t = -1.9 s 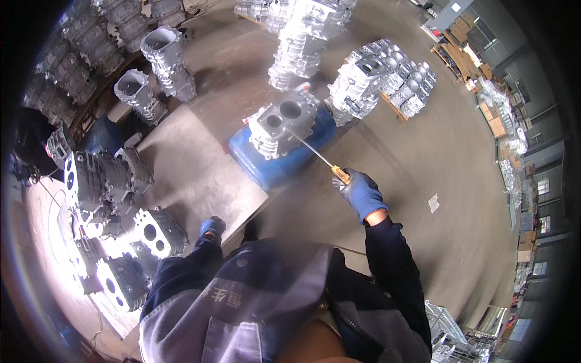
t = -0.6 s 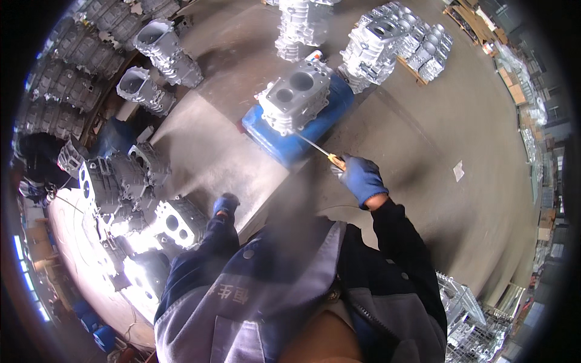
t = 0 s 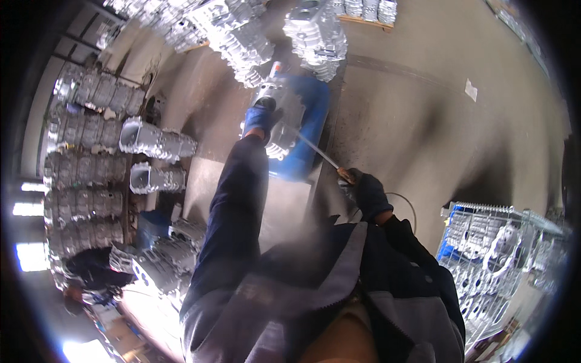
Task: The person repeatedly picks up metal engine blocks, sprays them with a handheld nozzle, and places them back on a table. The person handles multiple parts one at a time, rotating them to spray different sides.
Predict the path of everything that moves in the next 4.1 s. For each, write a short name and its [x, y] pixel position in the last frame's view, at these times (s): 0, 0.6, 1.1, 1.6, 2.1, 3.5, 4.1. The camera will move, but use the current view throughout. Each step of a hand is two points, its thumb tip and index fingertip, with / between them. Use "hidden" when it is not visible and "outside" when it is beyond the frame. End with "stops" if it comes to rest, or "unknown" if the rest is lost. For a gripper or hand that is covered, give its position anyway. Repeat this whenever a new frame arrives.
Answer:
air blow gun with orange handle and long nozzle: [344, 173] [358, 182] [360, 180] [357, 170] [361, 187] [351, 176] [357, 165]
silver cast housing with two bores: [277, 120] [274, 134] [274, 132] [273, 131] [272, 134] stops
left hand: [282, 112]/[273, 103] [262, 146]/[267, 119] [289, 123]/[278, 117] [279, 116]/[274, 122] [273, 118]/[272, 113] [277, 145]/[264, 135] [275, 147]/[262, 142]
right hand: [341, 183]/[347, 174] [362, 186]/[362, 177] [356, 190]/[357, 180] [353, 178]/[356, 170] [361, 196]/[364, 187] [350, 178]/[348, 179] [349, 170]/[344, 171]

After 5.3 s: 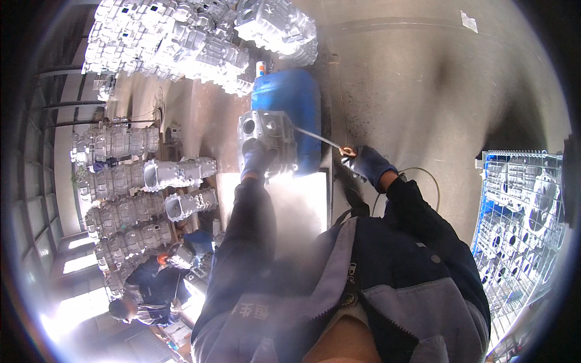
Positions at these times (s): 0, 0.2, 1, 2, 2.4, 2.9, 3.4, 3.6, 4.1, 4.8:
air blow gun with orange handle and long nozzle: [347, 152] [348, 148] [340, 142] [343, 112] [360, 103] [362, 115] [376, 119] [379, 116] [378, 127] [375, 119]
silver cast housing with two bores: [268, 142] [267, 141] [268, 142] [264, 145] [267, 142] [265, 140] [269, 121] [272, 118] stops
left hand: [274, 151]/[263, 148] [275, 149]/[263, 147] [276, 149]/[263, 148] [257, 193]/[249, 194] [257, 136]/[254, 137] [256, 129]/[256, 133] [289, 113]/[286, 108] [296, 103]/[294, 95] [288, 89]/[293, 80] [293, 87]/[299, 80]
right hand: [339, 157]/[341, 162] [342, 155]/[341, 156] [341, 146]/[341, 149] [344, 132]/[350, 134] [363, 115]/[367, 110] [364, 119]/[362, 109] [387, 137]/[377, 132] [378, 131]/[376, 127] [377, 146]/[373, 139] [372, 133]/[366, 125]

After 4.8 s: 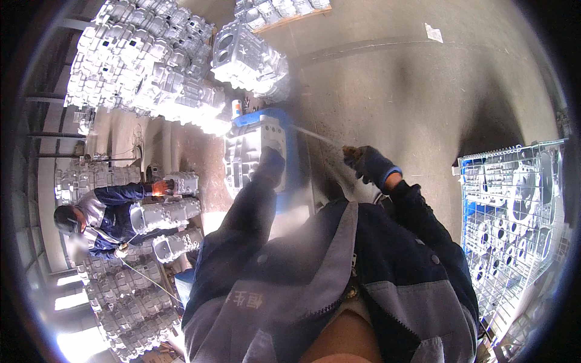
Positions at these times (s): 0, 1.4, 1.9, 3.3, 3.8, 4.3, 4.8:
air blow gun with orange handle and long nozzle: [350, 152] [347, 150] [345, 148] [351, 153] [316, 137] [337, 171] [332, 159]
silver cast housing with two bores: [254, 154] [255, 157] [255, 157] [254, 164] [262, 176] [252, 175] [248, 175]
left hand: [269, 126]/[274, 118] [282, 134]/[280, 129] [282, 135]/[280, 131] [225, 171]/[231, 164] [231, 173]/[231, 173] [262, 184]/[243, 179] [236, 196]/[222, 184]
right hand: [348, 165]/[342, 158] [351, 167]/[341, 154] [346, 166]/[333, 154] [350, 159]/[343, 160] [322, 151]/[317, 148] [337, 174]/[337, 171] [330, 168]/[337, 159]

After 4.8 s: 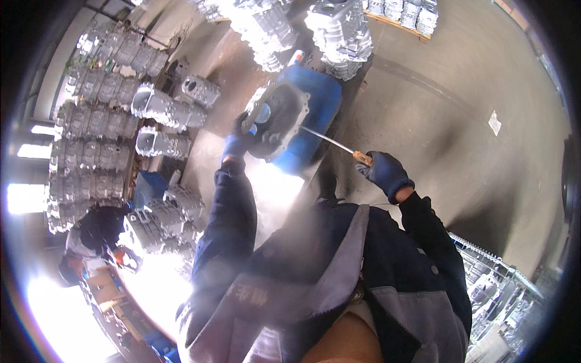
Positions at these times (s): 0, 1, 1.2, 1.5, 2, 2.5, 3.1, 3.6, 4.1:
air blow gun with orange handle and long nozzle: [362, 158] [325, 130] [342, 126] [350, 146] [370, 171] [391, 178] [384, 123] [380, 133] hidden
silver cast housing with two bores: [275, 121] [274, 118] [276, 122] [277, 122] [283, 126] [307, 134] [262, 102] [237, 83] [254, 83]
left hand: [251, 133]/[246, 114] [256, 129]/[252, 116] [273, 137]/[268, 122] [285, 134]/[272, 119] [259, 118]/[263, 114] [289, 131]/[292, 129] [242, 115]/[240, 106] [242, 77]/[239, 83] [261, 73]/[255, 78]
right hand: [356, 164]/[365, 161] [317, 140]/[328, 140] [332, 131]/[345, 134] [349, 154]/[352, 159] [369, 178]/[363, 173] [389, 180]/[384, 185] [381, 124]/[377, 136] [373, 137]/[371, 134] [369, 113]/[369, 119]

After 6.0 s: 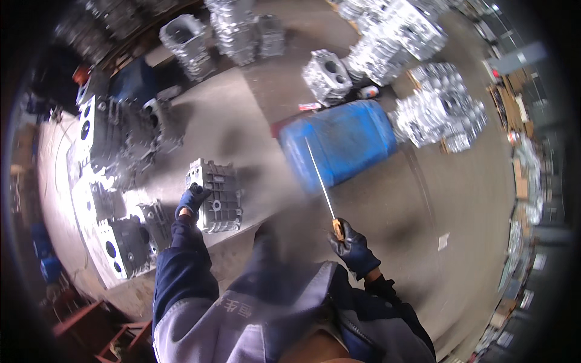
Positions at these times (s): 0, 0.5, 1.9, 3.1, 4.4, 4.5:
air blow gun with orange handle and long nozzle: [338, 229] [394, 262] [384, 225] [369, 242] [366, 250] [360, 247]
silver cast housing with two bores: [214, 195] [341, 139] [358, 153] [359, 154] [327, 137] [329, 138]
left hand: [210, 193]/[206, 192] [347, 144]/[343, 134] [250, 180]/[246, 171] [339, 151]/[341, 136] [323, 125]/[331, 118] [324, 127]/[335, 118]
right hand: [330, 238]/[336, 220] [383, 268]/[391, 255] [377, 234]/[383, 222] [363, 245]/[366, 238] [356, 257]/[361, 246] [354, 259]/[360, 247]

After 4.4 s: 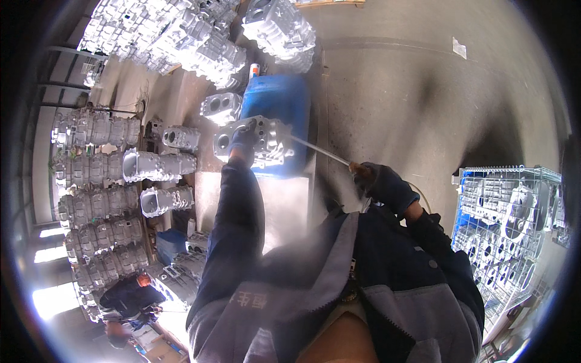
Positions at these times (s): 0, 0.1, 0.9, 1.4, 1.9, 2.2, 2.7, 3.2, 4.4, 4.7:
air blow gun with orange handle and long nozzle: [358, 169] [348, 173] [357, 166] [345, 163] [339, 165] [341, 164] [338, 160] [342, 162] [336, 145] [335, 144]
left hand: [254, 135]/[253, 124] [255, 135]/[253, 122] [259, 135]/[255, 129] [261, 147]/[255, 147] [262, 148]/[251, 144] [262, 149]/[251, 145] [260, 153]/[249, 150] stops
right hand: [355, 184]/[350, 170] [355, 187]/[349, 173] [361, 179]/[354, 168] [351, 170]/[348, 164] [333, 169]/[331, 171] [334, 169]/[332, 167] [334, 167]/[332, 165] [338, 168]/[335, 169] [335, 154]/[330, 156] [330, 153]/[330, 154]

